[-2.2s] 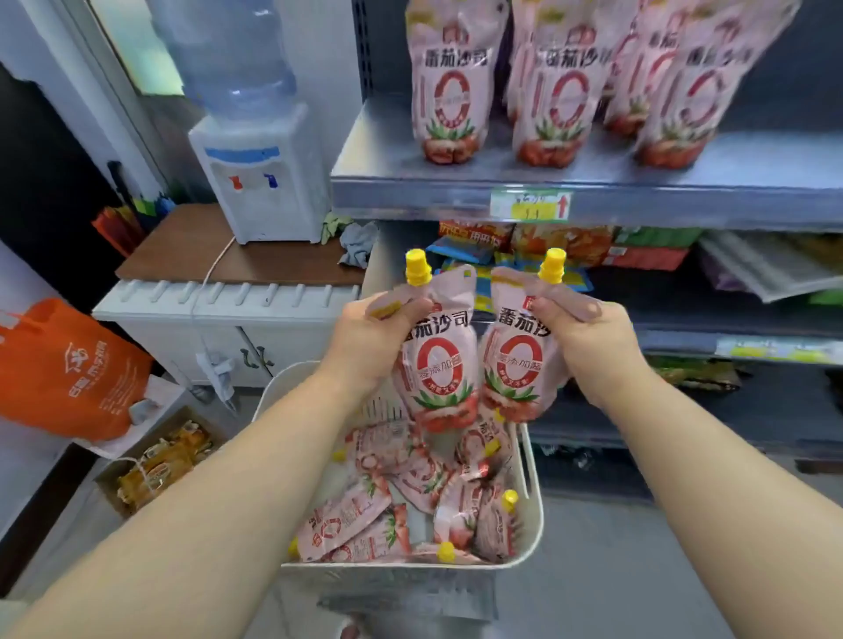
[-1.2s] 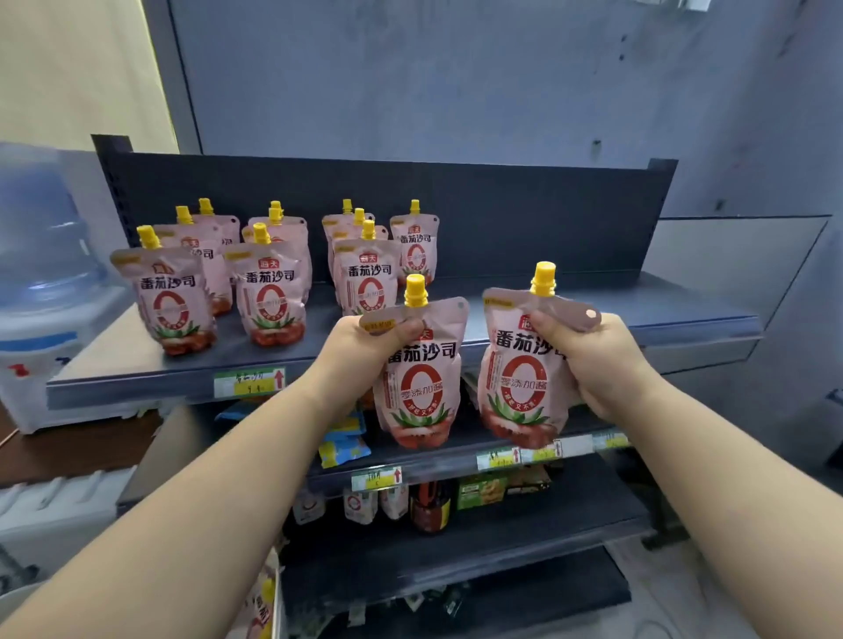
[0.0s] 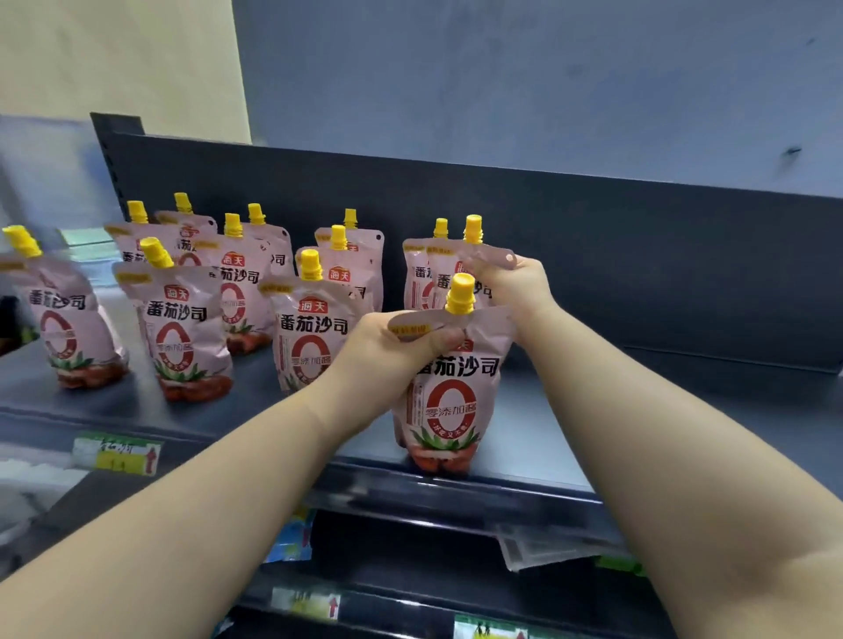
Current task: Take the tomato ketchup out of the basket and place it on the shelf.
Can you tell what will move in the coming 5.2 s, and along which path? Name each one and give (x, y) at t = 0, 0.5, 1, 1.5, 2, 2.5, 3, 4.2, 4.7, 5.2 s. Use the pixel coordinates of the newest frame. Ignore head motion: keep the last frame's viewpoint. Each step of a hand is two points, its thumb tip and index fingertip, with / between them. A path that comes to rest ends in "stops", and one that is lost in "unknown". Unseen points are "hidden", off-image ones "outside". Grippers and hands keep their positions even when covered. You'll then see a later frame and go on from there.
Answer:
pink ketchup pouch with yellow cap: (452, 389) (437, 376) (436, 355) (436, 358) (433, 356) (433, 356) (433, 356) hidden hidden hidden
pink ketchup pouch with yellow cap: (468, 270) (426, 274) (441, 281) (447, 278) (433, 276) (433, 276) (433, 276) hidden hidden hidden
left hand: (458, 330)/(468, 334) (449, 332)/(456, 317) (422, 306)/(443, 294) (424, 306)/(440, 292) (440, 297)/(429, 228) (381, 322)/(365, 231) outside outside outside outside
right hand: (463, 258)/(465, 266) (428, 272)/(434, 279) (428, 295)/(430, 288) (431, 290)/(432, 283) (490, 247)/(488, 225) (428, 268)/(436, 198) outside outside outside outside

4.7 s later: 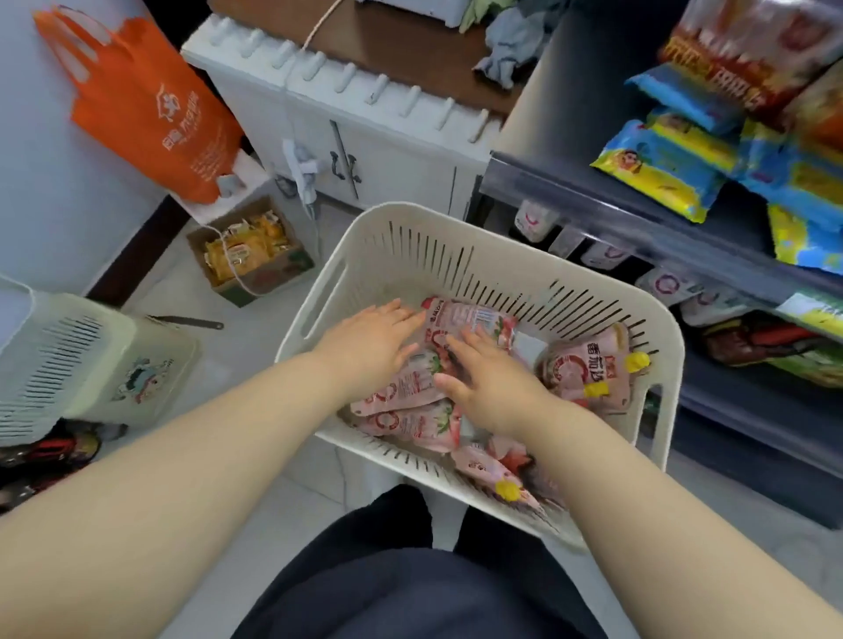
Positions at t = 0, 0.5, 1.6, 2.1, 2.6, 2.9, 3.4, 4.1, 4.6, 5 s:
pink ketchup pouch with yellow cap: (406, 383) (436, 372) (470, 382) (497, 365) (503, 361) (501, 355) (506, 348) (498, 356) (494, 363) (477, 358)
pink ketchup pouch with yellow cap: (411, 424) (411, 424) (411, 424) (411, 424) (411, 424) (407, 415) (435, 349) (427, 350) (421, 344) (416, 354)
left hand: (419, 337)/(428, 299) (398, 341)/(415, 317) (474, 325)/(476, 319) (425, 350)/(423, 346) (363, 398)/(370, 374) (375, 407)/(361, 386) (456, 317)/(468, 311) (458, 321)/(449, 309) (438, 304)/(439, 297) (444, 320)/(436, 309)
right hand: (432, 372)/(444, 327) (379, 403)/(380, 356) (479, 332)/(474, 330) (516, 323)/(511, 344) (528, 322)/(524, 343) (526, 314)/(522, 338) (533, 307)/(525, 340) (522, 316)/(515, 343) (521, 323)/(516, 345) (489, 310)/(483, 331)

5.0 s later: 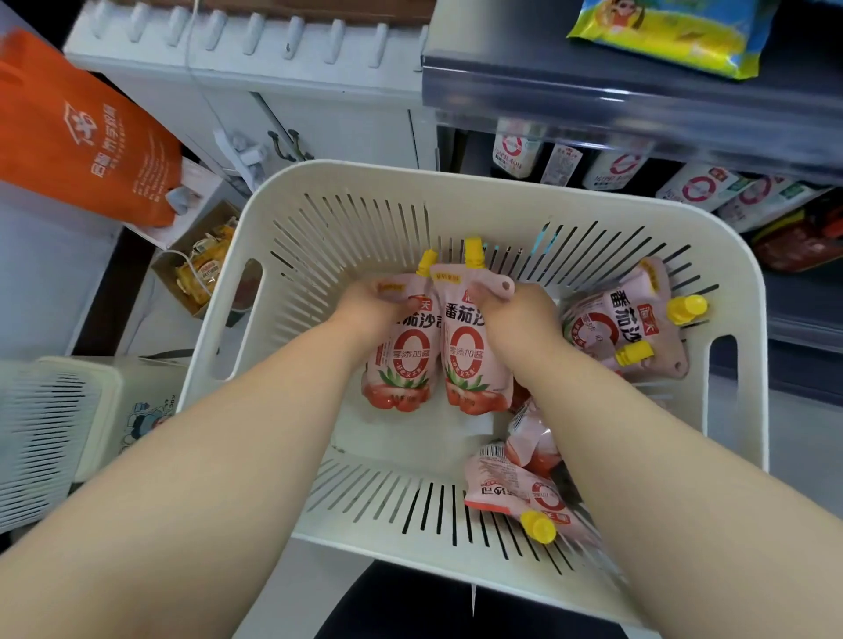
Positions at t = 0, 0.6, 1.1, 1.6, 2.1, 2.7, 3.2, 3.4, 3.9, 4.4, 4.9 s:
pink ketchup pouch with yellow cap: (473, 340) (465, 343) (470, 343) (521, 327) hidden hidden hidden hidden hidden hidden hidden
pink ketchup pouch with yellow cap: (404, 345) (398, 348) (397, 359) (408, 319) hidden hidden hidden hidden hidden hidden hidden
left hand: (421, 301)/(410, 290) (422, 310)/(357, 268) (414, 315)/(400, 311) (409, 257)/(410, 248) unknown
right hand: (471, 278)/(470, 306) (482, 291)/(486, 320) (491, 293)/(487, 320) (553, 221)/(541, 247) unknown

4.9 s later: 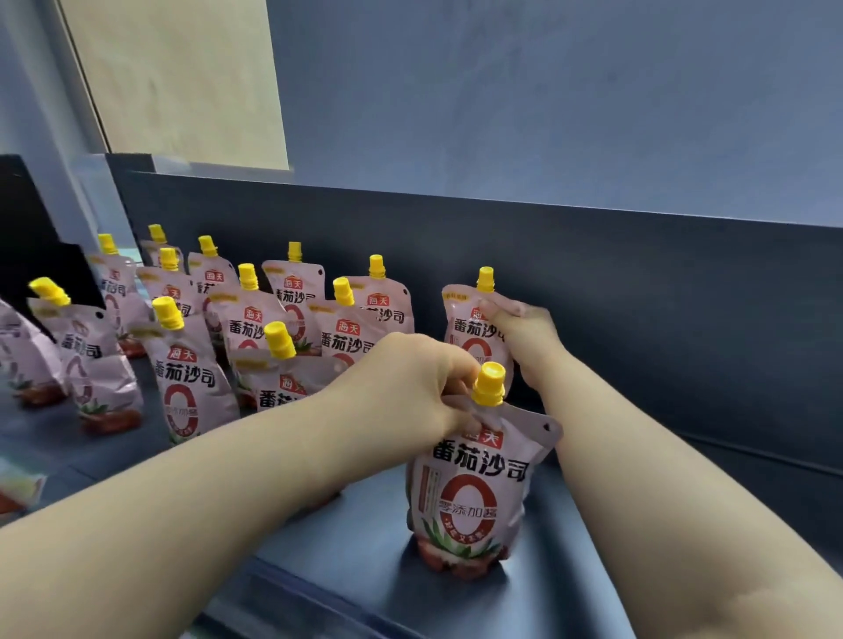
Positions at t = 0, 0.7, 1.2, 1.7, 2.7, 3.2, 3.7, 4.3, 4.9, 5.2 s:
pink ketchup pouch with yellow cap: (478, 329) (503, 319) (501, 319) (487, 303) (487, 303) (487, 303) (487, 303) hidden hidden hidden
pink ketchup pouch with yellow cap: (472, 487) (465, 389) (458, 381) (451, 382) (451, 382) (451, 382) (451, 382) hidden hidden hidden
left hand: (484, 417)/(483, 420) (472, 340)/(468, 318) (455, 325)/(464, 314) (453, 300)/(454, 277) (174, 405)/(210, 299) outside outside outside outside outside
right hand: (479, 300)/(479, 309) (501, 340)/(497, 343) (512, 336)/(503, 335) (536, 319)/(546, 299) (307, 425)/(355, 337) (59, 633)/(144, 497) outside outside outside outside

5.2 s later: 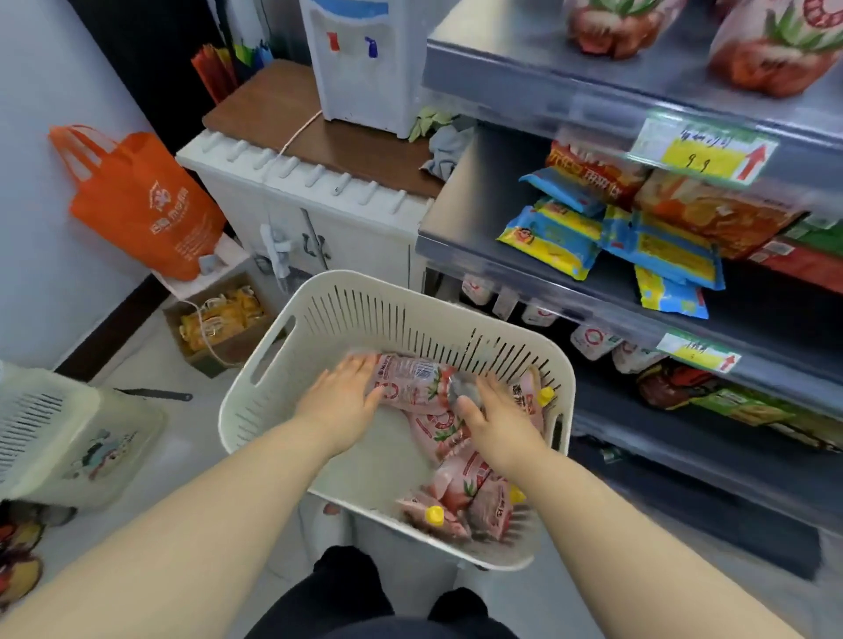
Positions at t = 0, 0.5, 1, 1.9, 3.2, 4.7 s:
pink ketchup pouch with yellow cap: (414, 382) (414, 382) (413, 378) (426, 386) (407, 373) (387, 366)
pink ketchup pouch with yellow cap: (432, 515) (432, 515) (432, 515) (432, 515) (432, 515) (358, 349)
left hand: (382, 382)/(372, 346) (424, 398)/(434, 361) (422, 403)/(428, 359) (391, 377)/(411, 359) (406, 334)/(406, 336) (350, 327)/(353, 328)
right hand: (458, 394)/(471, 368) (448, 389)/(467, 374) (436, 384)/(444, 380) (460, 388)/(460, 384) (425, 352)/(419, 353) (397, 351)/(401, 362)

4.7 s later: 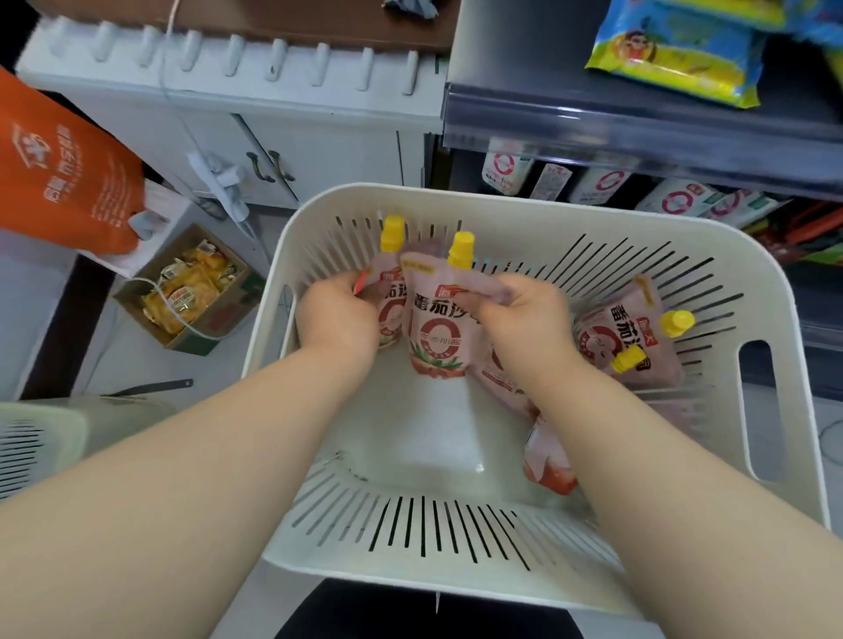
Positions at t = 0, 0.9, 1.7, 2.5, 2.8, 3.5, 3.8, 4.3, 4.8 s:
pink ketchup pouch with yellow cap: (443, 319) (694, 136) hidden hidden hidden hidden hidden hidden hidden
pink ketchup pouch with yellow cap: (385, 300) (450, 107) hidden hidden hidden hidden hidden hidden hidden
left hand: (375, 278)/(378, 276) (407, 8)/outside unknown
right hand: (460, 297)/(466, 311) outside/(740, 4) unknown

